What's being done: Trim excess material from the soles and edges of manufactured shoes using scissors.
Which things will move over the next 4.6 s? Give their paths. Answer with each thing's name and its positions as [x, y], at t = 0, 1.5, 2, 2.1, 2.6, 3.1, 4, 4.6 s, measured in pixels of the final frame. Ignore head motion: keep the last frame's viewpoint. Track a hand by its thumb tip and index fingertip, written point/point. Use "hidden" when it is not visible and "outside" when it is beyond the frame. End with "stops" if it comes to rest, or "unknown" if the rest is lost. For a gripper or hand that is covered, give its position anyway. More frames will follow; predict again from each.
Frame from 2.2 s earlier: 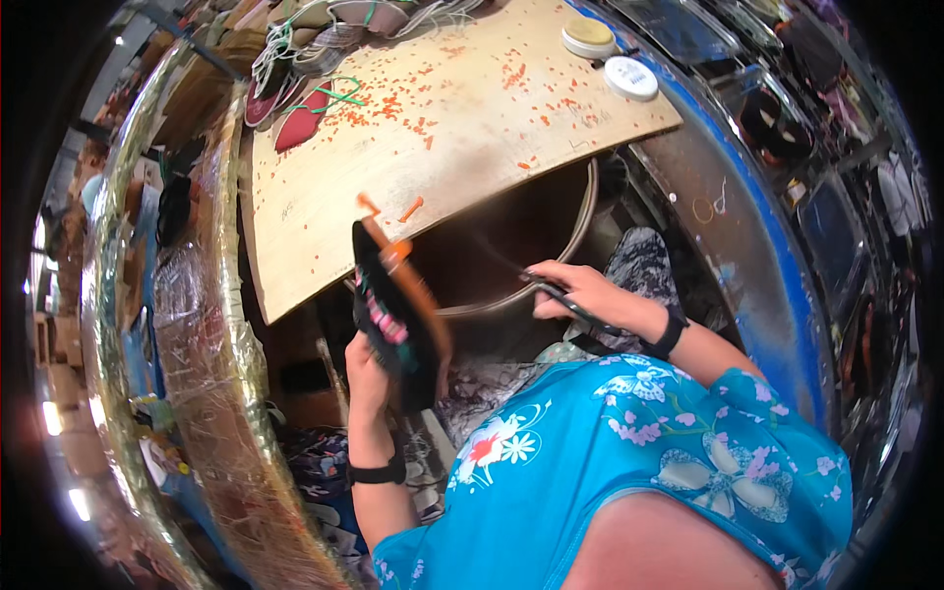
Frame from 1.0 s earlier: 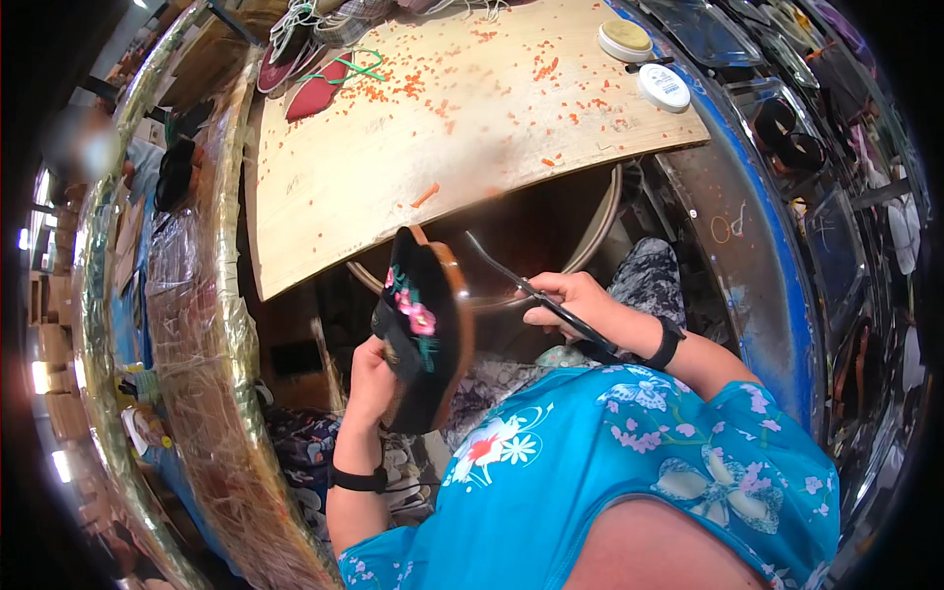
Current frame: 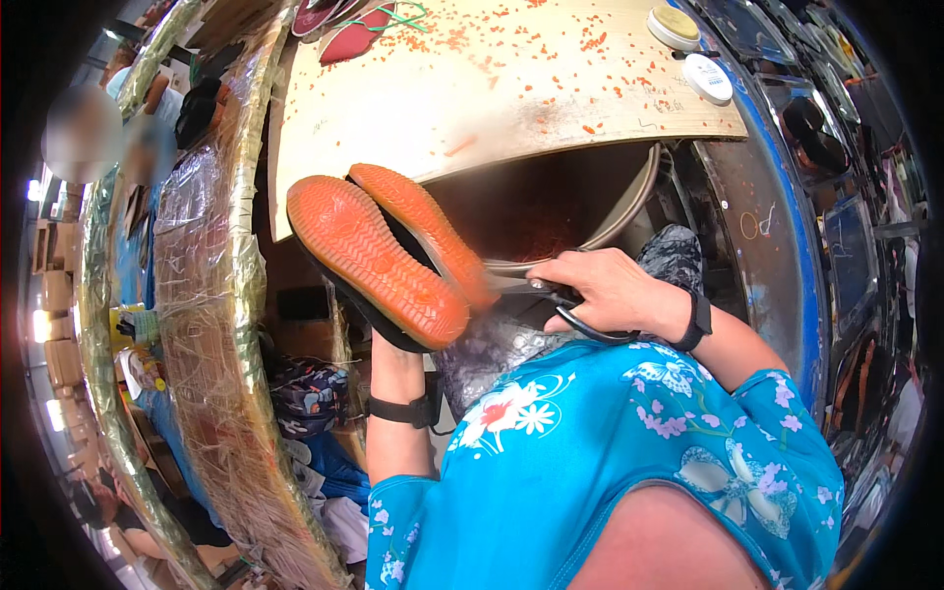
black-handled scissors: [540, 286] [806, 125] [797, 113] [783, 105] [845, 87] [461, 333] [574, 216] [522, 232]
pair of black floral shoes with orange soles: [391, 258] hidden [174, 188] stops
pair of black floral shoes with orange soles: [813, 136] [830, 78] [793, 87] [778, 85] [816, 76] [421, 217] [477, 202] [427, 278]
left hand: [367, 243]/[399, 208] [486, 239]/[492, 232] [503, 258]/[496, 249] [500, 259]/[493, 250] [520, 241]/[510, 234] [424, 244]/[426, 232] [471, 219]/[454, 228] [412, 289]/[429, 270]
right hand: [554, 324]/[539, 277] [805, 129]/[816, 124] [797, 121]/[798, 94] [784, 117]/[788, 92] [839, 78]/[843, 63] [493, 316]/[444, 308] [569, 254]/[568, 213] [521, 277]/[521, 224]

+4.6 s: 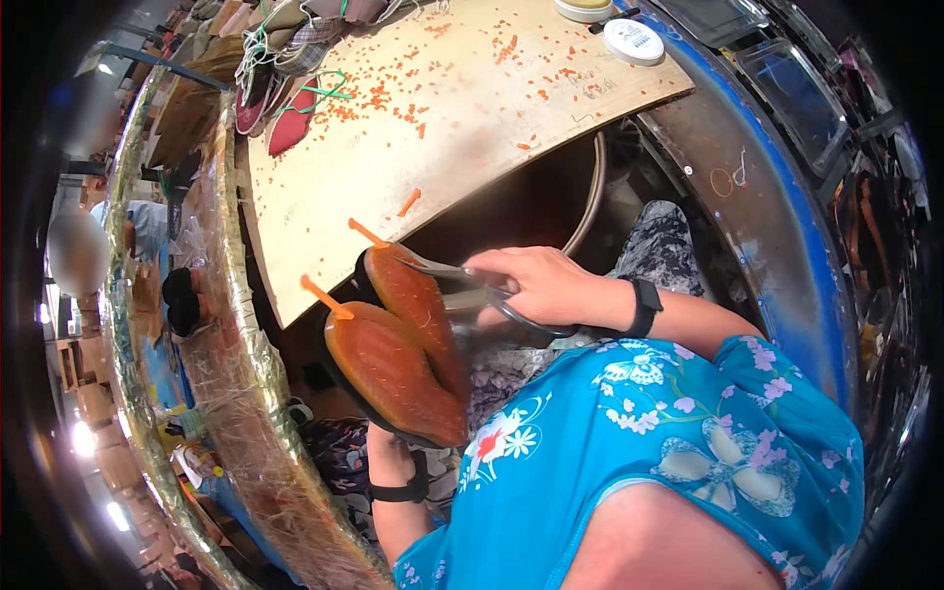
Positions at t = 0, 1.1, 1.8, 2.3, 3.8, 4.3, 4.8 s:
black-handled scissors: [475, 277] [523, 294] [511, 325] [481, 343] [632, 254] [838, 121] [867, 123]
pair of black floral shoes with orange soles: hidden hidden hidden hidden [837, 134] [869, 150] [849, 147]
right hand: [484, 320]/[474, 268] [536, 325]/[521, 289] [530, 339]/[512, 314] [507, 353]/[482, 327] [606, 265]/[621, 251] [845, 133]/[852, 114] [867, 128]/[874, 112]

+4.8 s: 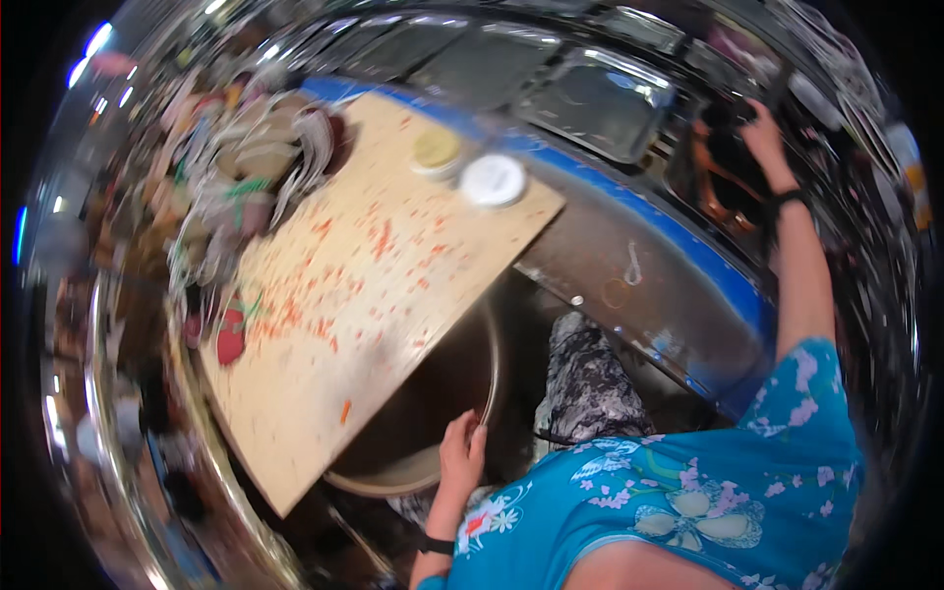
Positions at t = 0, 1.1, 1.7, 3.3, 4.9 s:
black-handled scissors: [742, 115] [422, 410] [412, 458] [466, 481] [593, 270]
pair of black floral shoes with orange soles: [730, 159] [389, 470] [390, 526] [369, 528] hidden
left hand: [482, 429]/[472, 413] [410, 456]/[405, 464] [386, 531]/[392, 509] [350, 519]/[356, 487] [270, 406]/[275, 396]
right hand: [743, 121]/[745, 96] [434, 447]/[420, 405] [427, 493]/[410, 452] [485, 489]/[460, 475] [581, 301]/[584, 264]

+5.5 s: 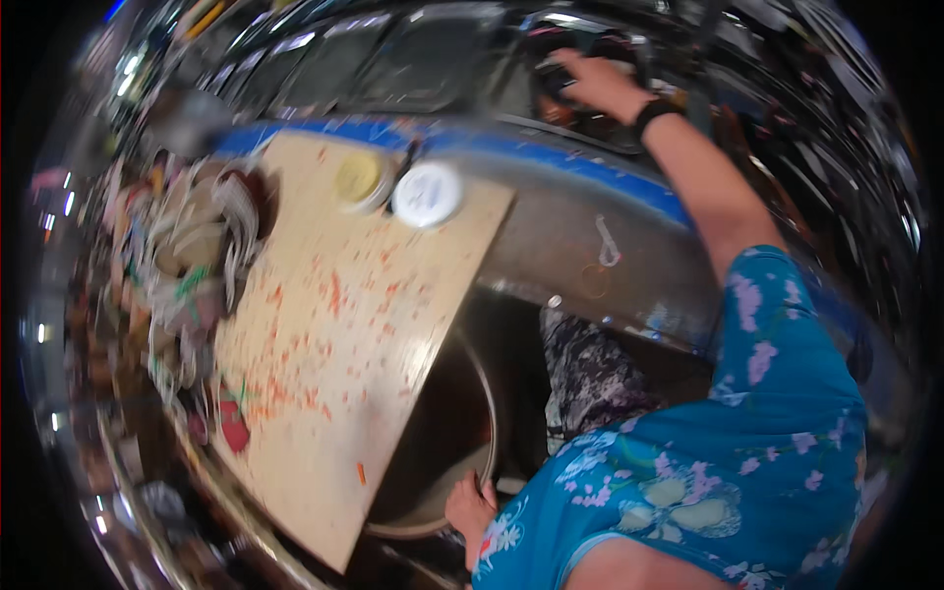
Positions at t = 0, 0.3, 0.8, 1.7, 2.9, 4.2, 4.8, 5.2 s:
black-handled scissors: [558, 80] [611, 0] [442, 380] [454, 431] [474, 496] [494, 500] [482, 478] [510, 411]
pair of black floral shoes with orange soles: [580, 71] [592, 62] outside [404, 523] [444, 559] [409, 569] [381, 547] [333, 570]
left hand: [489, 481]/[473, 473] [483, 469]/[465, 461] [389, 479]/[364, 472] [427, 487]/[429, 496] [454, 551]/[457, 543] [395, 560]/[389, 529] [391, 544]/[402, 543] [334, 574]/[344, 574]
right hand: [569, 91]/[555, 56] [598, 6]/outside [445, 395]/[377, 355] [470, 458]/[451, 426] [492, 517]/[462, 493] [514, 510]/[485, 497] [500, 499]/[485, 481] [517, 433]/[504, 417]

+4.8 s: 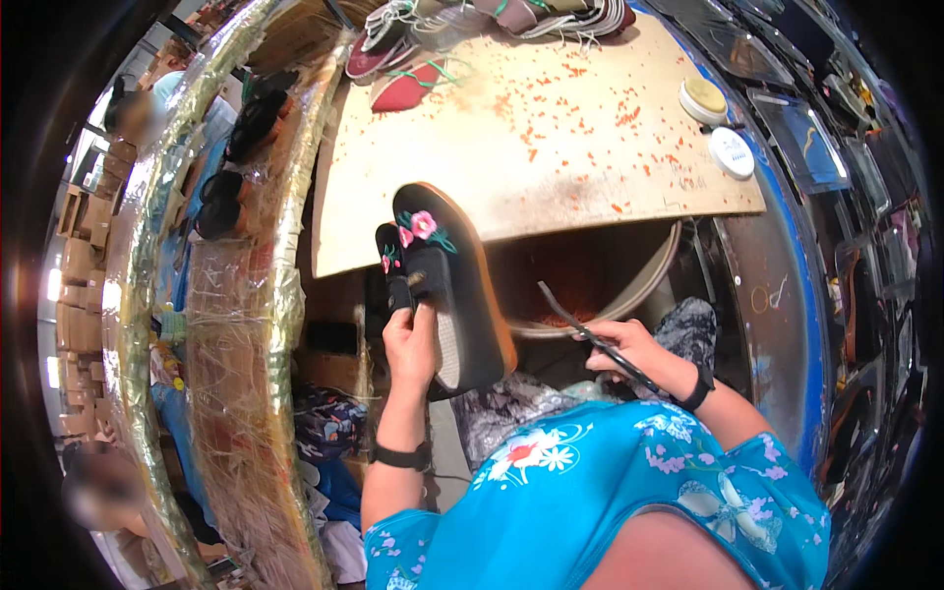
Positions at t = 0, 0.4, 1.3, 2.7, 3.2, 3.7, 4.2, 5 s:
black-handled scissors: [590, 336] [651, 318] [602, 281] [597, 297] [600, 282] [574, 277] [612, 294] [859, 243]
pair of black floral shoes with orange soles: [223, 204] [223, 204] [223, 204] [242, 140] [269, 99] [269, 99] hidden hidden
pair of black floral shoes with orange soles: [447, 288] [364, 262] [199, 302] hidden hidden [225, 269] hidden hidden
left hand: [426, 305]/[434, 316] [339, 266]/[343, 279] [187, 292]/[185, 295] [239, 126]/[223, 124] [248, 207]/[231, 193] [221, 239]/[210, 250] [397, 135]/[383, 117] [565, 360]/[559, 335]
right hand: [587, 366]/[580, 343] [642, 337]/[636, 319] [590, 308]/[597, 273] [586, 328]/[588, 280] [588, 312]/[592, 265] [565, 305]/[568, 259] [594, 316]/[606, 279] [859, 254]/[866, 236]

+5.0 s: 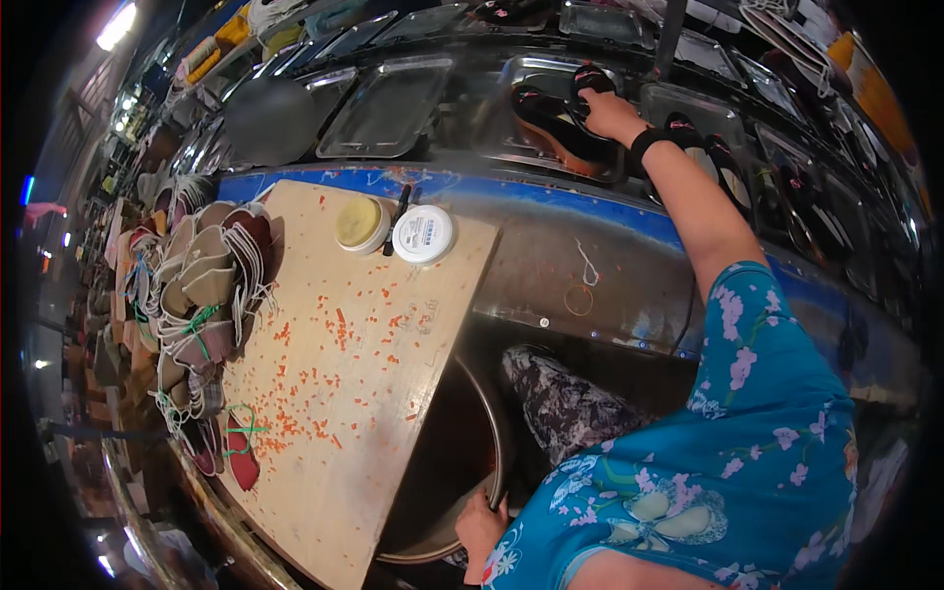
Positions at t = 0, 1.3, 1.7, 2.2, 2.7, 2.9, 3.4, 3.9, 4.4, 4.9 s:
black-handled scissors: [580, 106] [439, 538] [432, 446] [479, 477] [445, 540] [450, 533] [458, 524] [461, 522] [468, 550] [471, 550]
pair of black floral shoes with orange soles: [572, 118] [415, 558] [415, 495] [427, 551] outside [440, 589] [444, 579] [453, 567] outside outside
left hand: [503, 499]/[482, 492] [420, 580]/[418, 556] [424, 511]/[409, 502] [423, 564]/[423, 559] [424, 585]/[418, 565] [434, 586]/[428, 566] [441, 585]/[438, 568] [446, 577]/[452, 568] outside/[404, 561] outside/[395, 578]
right hand: [591, 114]/[578, 89] [446, 547]/[408, 524] [451, 455]/[418, 434] [486, 498]/[470, 479] [466, 557]/[435, 533] [469, 551]/[441, 526] [469, 541]/[452, 517] [471, 545]/[459, 520] [502, 557]/[462, 542] [498, 554]/[469, 544]

